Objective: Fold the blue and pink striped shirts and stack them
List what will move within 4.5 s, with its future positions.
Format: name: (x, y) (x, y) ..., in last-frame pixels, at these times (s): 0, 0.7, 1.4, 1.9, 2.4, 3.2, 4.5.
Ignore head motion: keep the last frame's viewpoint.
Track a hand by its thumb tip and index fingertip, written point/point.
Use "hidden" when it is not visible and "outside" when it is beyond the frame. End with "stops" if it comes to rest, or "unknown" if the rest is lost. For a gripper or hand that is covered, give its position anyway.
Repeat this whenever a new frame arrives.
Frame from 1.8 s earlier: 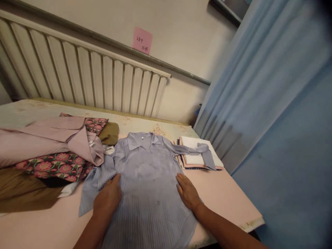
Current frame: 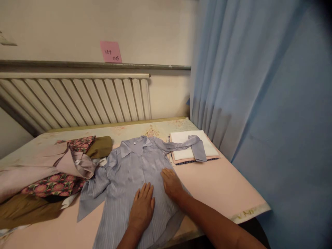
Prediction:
right hand: (165, 180)/(159, 174) (161, 175)/(159, 169) (156, 180)/(156, 171) (164, 174)/(160, 170) (162, 182)/(162, 172) (169, 221)/(166, 188) (178, 221)/(170, 219)

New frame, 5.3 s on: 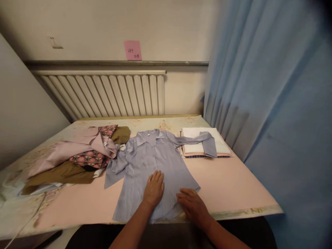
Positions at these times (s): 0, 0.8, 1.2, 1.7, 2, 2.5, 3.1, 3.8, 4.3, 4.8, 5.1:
left hand: (162, 183)/(164, 174) (144, 216)/(143, 202) (136, 228)/(145, 210) (133, 236)/(137, 214) (132, 235)/(138, 216) (130, 238)/(140, 218) (135, 220)/(138, 212) (129, 219)/(138, 208) (135, 205)/(133, 211) stops

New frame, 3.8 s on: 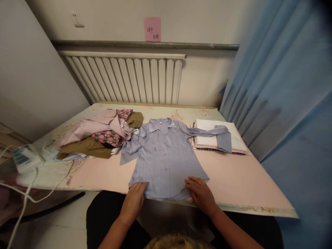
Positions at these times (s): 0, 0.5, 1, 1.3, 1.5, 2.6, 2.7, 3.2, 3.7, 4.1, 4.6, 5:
left hand: (141, 192)/(149, 185) (145, 182)/(144, 187) (144, 182)/(144, 185) (144, 182)/(144, 186) (144, 182)/(144, 186) (144, 194)/(149, 189) (145, 194)/(150, 188) (146, 180)/(152, 173) (140, 165)/(141, 167) (141, 165)/(143, 167) (153, 192)/(152, 194) (155, 181)/(156, 179)

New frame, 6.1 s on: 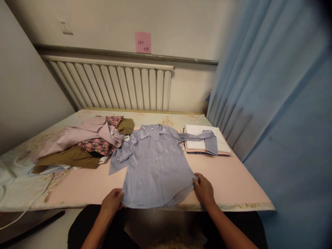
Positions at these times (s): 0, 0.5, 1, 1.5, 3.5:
left hand: (123, 191)/(124, 193) (119, 195)/(120, 194) (119, 191)/(117, 185) (154, 178)/(154, 169) unknown
right hand: (196, 178)/(194, 176) (199, 181)/(195, 178) (198, 181)/(195, 179) (213, 153)/(215, 149) (148, 196)/(143, 194)

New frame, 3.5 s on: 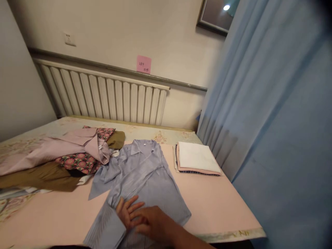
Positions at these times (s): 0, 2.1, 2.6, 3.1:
blue striped shirt: (144, 185) (138, 191) (135, 185) (134, 185)
right hand: (137, 229)/(132, 227) (186, 207)/(183, 209) (166, 215)/(163, 215) (155, 211)/(153, 206)

